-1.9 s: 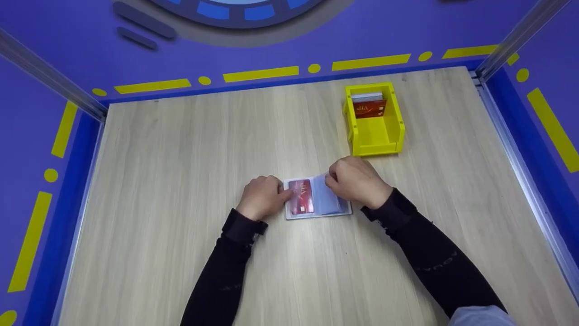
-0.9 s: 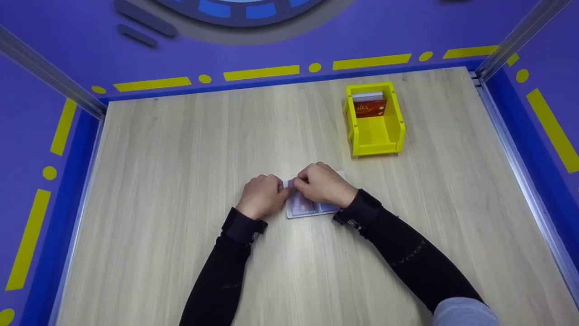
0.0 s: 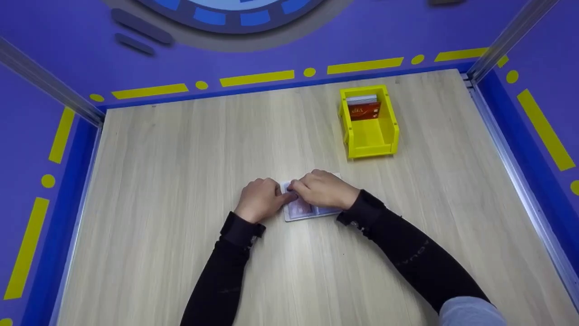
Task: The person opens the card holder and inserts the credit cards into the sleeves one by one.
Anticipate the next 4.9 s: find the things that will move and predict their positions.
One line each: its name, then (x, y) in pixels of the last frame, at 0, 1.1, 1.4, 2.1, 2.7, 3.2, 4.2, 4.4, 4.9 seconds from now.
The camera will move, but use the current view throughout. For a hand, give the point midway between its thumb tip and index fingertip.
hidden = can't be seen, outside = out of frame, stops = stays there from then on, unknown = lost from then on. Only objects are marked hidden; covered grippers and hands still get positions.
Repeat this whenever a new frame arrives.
red VIP credit card: (364, 111) (364, 111) (359, 111) (358, 100) (317, 196) (310, 198) (307, 195) (303, 197) (299, 197)
right hand: (296, 191) (362, 107) (364, 110) (364, 106) (328, 192) (321, 194) (323, 192) (317, 194) (310, 198)

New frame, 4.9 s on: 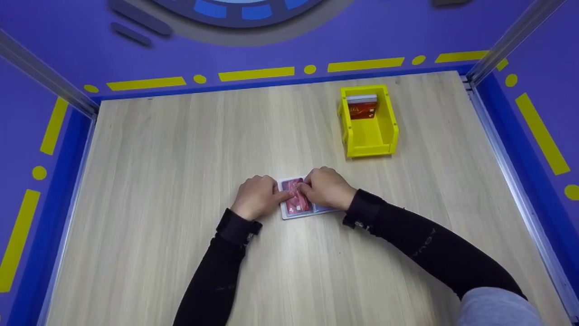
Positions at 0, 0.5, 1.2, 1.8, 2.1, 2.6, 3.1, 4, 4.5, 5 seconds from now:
red VIP credit card: (362, 110) (362, 110) (362, 110) (362, 110) (362, 110) (362, 110) (362, 110) (362, 110) (357, 107) (360, 95)
right hand: (308, 196) (316, 185) (322, 184) (317, 183) (301, 189) (298, 194) (301, 189) (361, 107) stops

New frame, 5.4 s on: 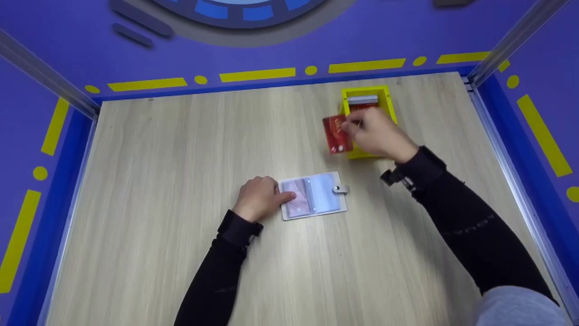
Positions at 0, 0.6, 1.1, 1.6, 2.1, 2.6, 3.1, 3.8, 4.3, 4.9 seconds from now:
red VIP credit card: (337, 134) (320, 196) (314, 192) (307, 194) (297, 197) (296, 198) (296, 198) (296, 198) hidden hidden
right hand: (345, 135) (330, 193) (322, 189) (318, 192) (310, 197) (313, 191) (325, 183) (319, 184) (296, 188) (309, 171)

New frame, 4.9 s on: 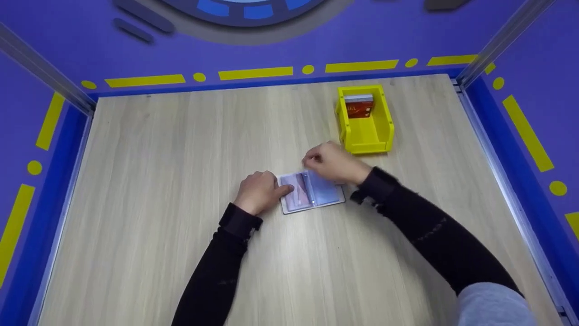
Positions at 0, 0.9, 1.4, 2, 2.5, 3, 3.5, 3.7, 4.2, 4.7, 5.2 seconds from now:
red VIP credit card: (359, 110) (359, 110) (358, 107) (320, 161) (309, 188) (297, 191) (295, 191) (295, 191) (295, 191) (295, 191) hidden
right hand: (307, 166) (363, 105) (366, 105) (332, 163) (323, 189) (311, 194) (311, 183) (320, 174) (321, 175) (312, 179) (298, 180)

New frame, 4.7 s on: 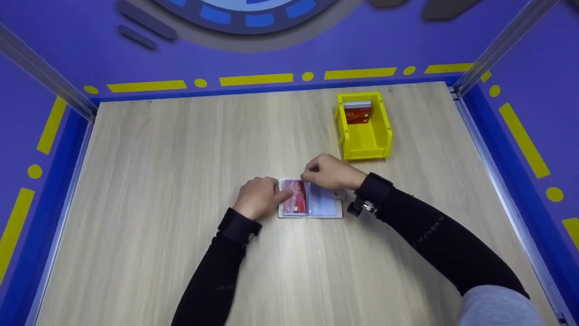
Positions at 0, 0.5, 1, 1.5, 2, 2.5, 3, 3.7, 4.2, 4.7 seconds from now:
red VIP credit card: (357, 116) (357, 116) (357, 116) (357, 116) (357, 116) (354, 113) (357, 103) (318, 194) (311, 196) (306, 196)
right hand: (311, 184) (297, 185) (295, 185) (325, 141) (359, 114) (362, 111) (362, 112) (330, 193) (323, 197) (318, 197)

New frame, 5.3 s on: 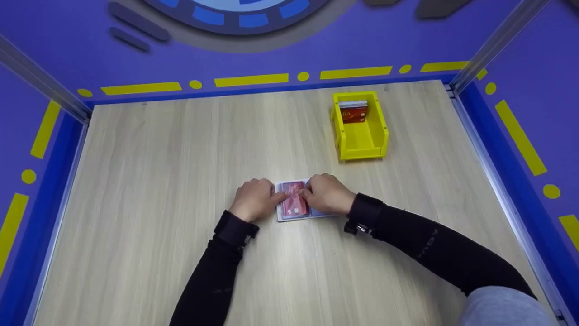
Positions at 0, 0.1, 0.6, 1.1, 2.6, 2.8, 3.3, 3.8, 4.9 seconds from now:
right hand: (310, 201) (308, 201) (311, 198) (321, 188) (291, 185) (291, 186) (337, 133) (357, 117) (359, 113)

